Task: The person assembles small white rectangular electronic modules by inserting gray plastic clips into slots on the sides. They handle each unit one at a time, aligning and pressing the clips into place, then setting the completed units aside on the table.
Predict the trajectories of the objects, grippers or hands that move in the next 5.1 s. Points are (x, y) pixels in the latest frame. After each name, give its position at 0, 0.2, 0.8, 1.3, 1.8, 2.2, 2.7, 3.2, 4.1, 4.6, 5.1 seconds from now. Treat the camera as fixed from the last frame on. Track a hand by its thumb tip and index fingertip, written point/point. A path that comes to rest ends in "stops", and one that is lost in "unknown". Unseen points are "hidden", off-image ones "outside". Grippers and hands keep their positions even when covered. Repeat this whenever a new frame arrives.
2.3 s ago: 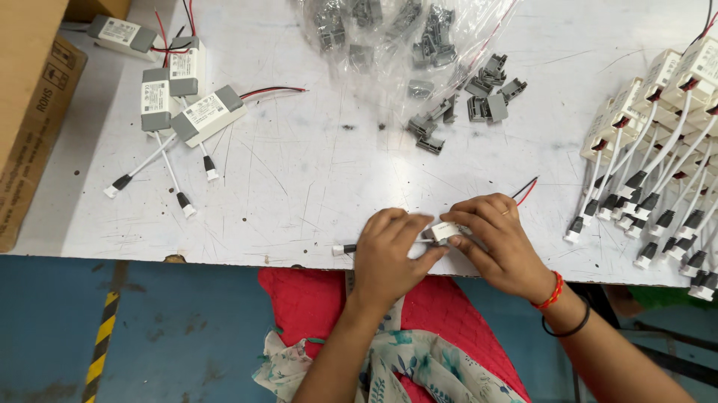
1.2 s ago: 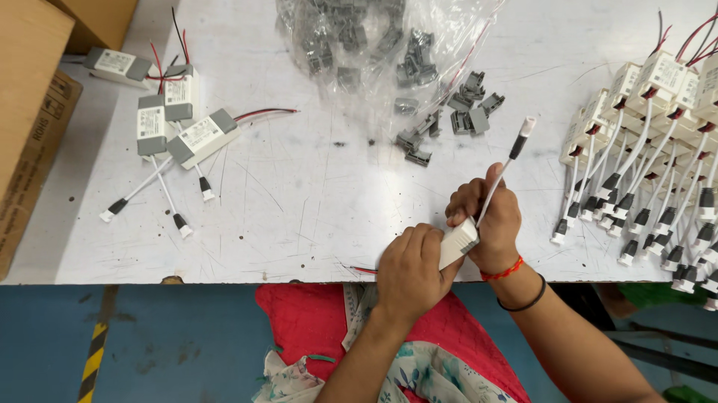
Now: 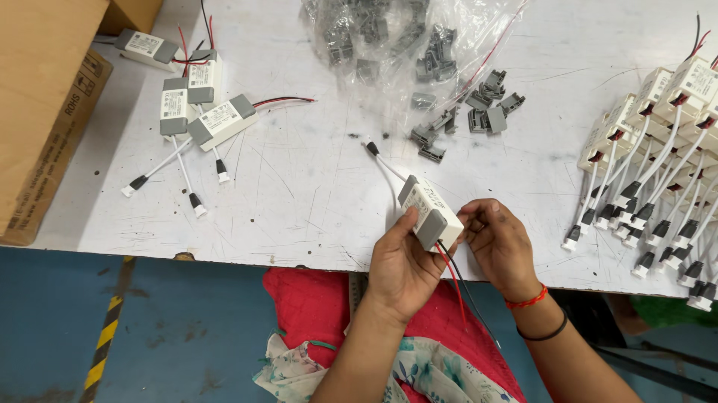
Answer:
white electronic module with wires: (431, 213) (429, 215) (430, 232) (411, 220) (221, 122) (197, 75) stops
left hand: (409, 209)/(437, 206) (424, 217)/(424, 202) (442, 245)/(423, 229) (408, 231)/(391, 218) (211, 113)/(179, 105) (186, 130)/(143, 115) (241, 138)/(236, 135) (285, 152)/(282, 149) (286, 150)/(283, 150) (279, 144)/(275, 148) (450, 240)/(433, 185)
right hand: (497, 204)/(466, 211) (506, 196)/(468, 207) (464, 168)/(450, 206) (477, 168)/(446, 188) (438, 177)/(422, 197) (424, 186)/(410, 206) (420, 188)/(407, 208) (417, 188)/(408, 208) (411, 193)/(409, 213) (578, 303)/(581, 305) (654, 259)/outside

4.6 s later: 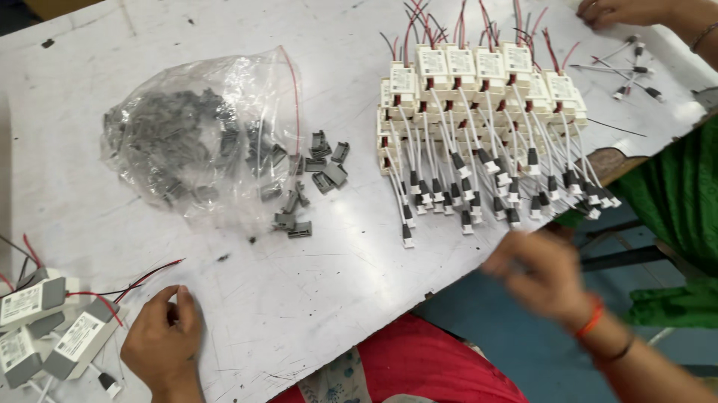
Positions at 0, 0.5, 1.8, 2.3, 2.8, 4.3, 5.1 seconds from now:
white electronic module with wires: hidden hidden hidden hidden hidden (347, 264) (364, 253)
white electronic module with wires: hidden hidden hidden hidden hidden (359, 252) (333, 262)
stack of white wired modules: (477, 115) (477, 115) (456, 83) (441, 85) stops
left hand: (179, 289)/(177, 294) (379, 276)/(337, 239) (463, 171)/(418, 143) (388, 258)/(374, 245) (415, 242)/(403, 231) (344, 248)/(316, 227) (362, 284)/(344, 254)
right hand: (502, 262)/(505, 261) (535, 185)/(582, 109) (525, 130)/(528, 71) (402, 53)/(428, 20) (374, 78)/(385, 30) (391, 204)/(381, 175) (380, 155)/(356, 130)

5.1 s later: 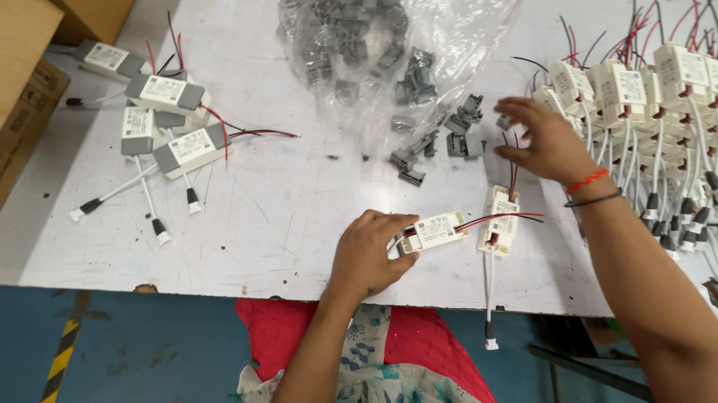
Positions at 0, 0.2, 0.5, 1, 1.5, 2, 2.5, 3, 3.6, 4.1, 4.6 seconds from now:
white electronic module with wires: (432, 232) (432, 231) (415, 229) (410, 221) (418, 219) (420, 240) (411, 264) (416, 258) (418, 269) (407, 259) (419, 270)
gray plastic clip: (473, 144) (473, 144) (487, 168) (439, 217) (437, 216) (438, 234) (428, 258) (427, 269) (429, 274) (422, 245) hidden
left hand: (412, 257)/(413, 221) (413, 256)/(412, 221) (392, 248)/(395, 212) (387, 240)/(388, 206) (420, 237)/(416, 197) (434, 248)/(427, 221) (425, 278)/(402, 243) (428, 278)/(413, 243) (429, 276)/(417, 255) (414, 271)/(414, 238) (428, 281)/(418, 257)
right hand: (495, 155)/(490, 118) (486, 158)/(475, 124) (483, 191)/(483, 160) (448, 237)/(441, 212) (447, 236)/(442, 215) (451, 247)/(439, 217) (440, 272)/(426, 238) (439, 271)/(432, 238) (442, 277)/(433, 251) (442, 264)/(429, 234) (432, 282)/(437, 258)

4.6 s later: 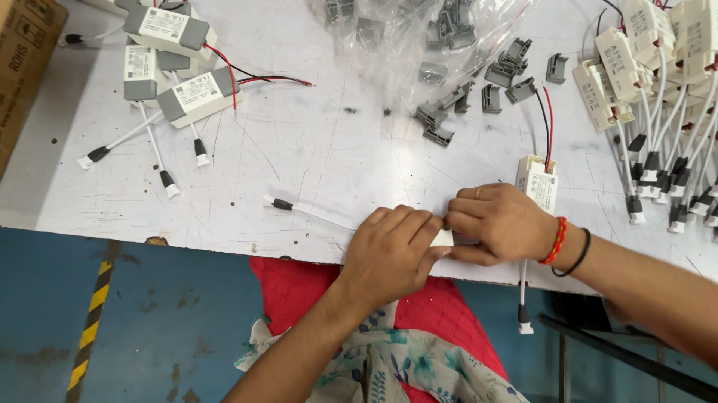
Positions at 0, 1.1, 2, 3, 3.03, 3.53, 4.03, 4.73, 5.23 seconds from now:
white electronic module with wires: (438, 237) (440, 212) (440, 212) (467, 186) (467, 184) hidden hidden (427, 219) (439, 214)
gray plastic clip: hidden (445, 125) (437, 220) (453, 193) (454, 190) hidden hidden (407, 221) (431, 208)
left hand: (445, 248)/(437, 223) (395, 232)/(397, 210) (432, 234)/(424, 231) (456, 186)/(441, 172) (460, 182)/(442, 167) (427, 155)/(412, 146) (424, 164)/(413, 145) (422, 232)/(411, 206) (436, 239)/(398, 190)
right hand: (449, 250)/(457, 226) (449, 144)/(459, 129) (448, 246)/(445, 218) (441, 212)/(431, 190) (434, 210)/(425, 188) (376, 190)/(364, 167) (370, 192)/(358, 165) (433, 233)/(424, 200) (440, 228)/(442, 202)

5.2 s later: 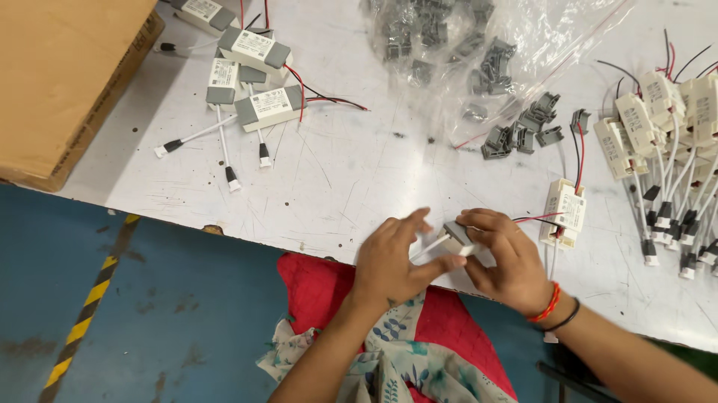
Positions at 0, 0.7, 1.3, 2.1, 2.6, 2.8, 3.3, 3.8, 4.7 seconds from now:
white electronic module with wires: (466, 238) (365, 250) (380, 212) (402, 189) (201, 27) (177, 40) stops
white electronic module with wires: (563, 213) (563, 213) (563, 213) (455, 228) (467, 213) (468, 202) (453, 199) (463, 206) (471, 204)
gray plastic clip: hidden hidden hidden (416, 164) (208, 1) (205, 3) (198, 10) stops
gray plastic clip: (455, 234) (402, 224) (365, 216) (387, 212) (193, 47) hidden hidden hidden hidden
gray plastic clip: (550, 137) (550, 137) (550, 137) (550, 137) (550, 137) (550, 137) (524, 139) (533, 145) (530, 163)
left hand: (459, 263)/(426, 214) (378, 255)/(333, 197) (362, 230)/(353, 204) (378, 205)/(384, 207) (244, 84)/(226, 76) (421, 217)/(410, 190) (407, 218)/(415, 186) (442, 224)/(443, 184) (473, 222)/(463, 184)
right hand: (461, 255)/(467, 229) (354, 222)/(367, 227) (393, 208)/(405, 191) (442, 268)/(444, 244) (454, 256)/(456, 239) (449, 258)/(445, 243) (510, 136)/(529, 120) (502, 150)/(510, 142) (530, 150)/(535, 141)

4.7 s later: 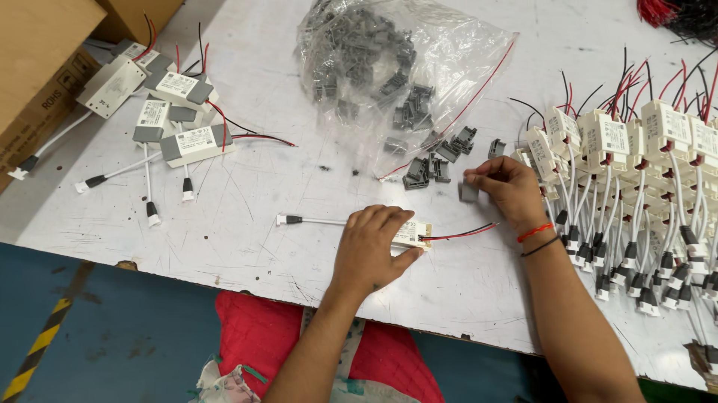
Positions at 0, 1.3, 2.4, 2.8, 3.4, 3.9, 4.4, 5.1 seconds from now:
white electronic module with wires: (405, 233) (411, 240) (417, 247) (414, 251) (415, 261) (408, 267) (440, 260) (440, 260)
gray plastic clip: (468, 191) (438, 240) (432, 240) (427, 243) (424, 270) (416, 275) (469, 256) (469, 256)
gray plastic clip: (447, 152) (447, 152) (447, 152) (447, 152) (447, 152) (447, 152) (447, 152) (421, 268)
left hand: (419, 251)/(408, 214) (428, 267)/(418, 227) (432, 269)/(427, 231) (428, 270)/(412, 232) (422, 286)/(410, 247) (407, 285)/(400, 259) (395, 278)/(394, 258) (428, 281)/(424, 253)
right hand: (474, 179)/(478, 171) (448, 263)/(448, 243) (435, 269)/(437, 234) (430, 268)/(429, 241) (425, 283)/(421, 247) (420, 286)/(415, 261) (475, 234)/(469, 215) (438, 298)/(438, 254)

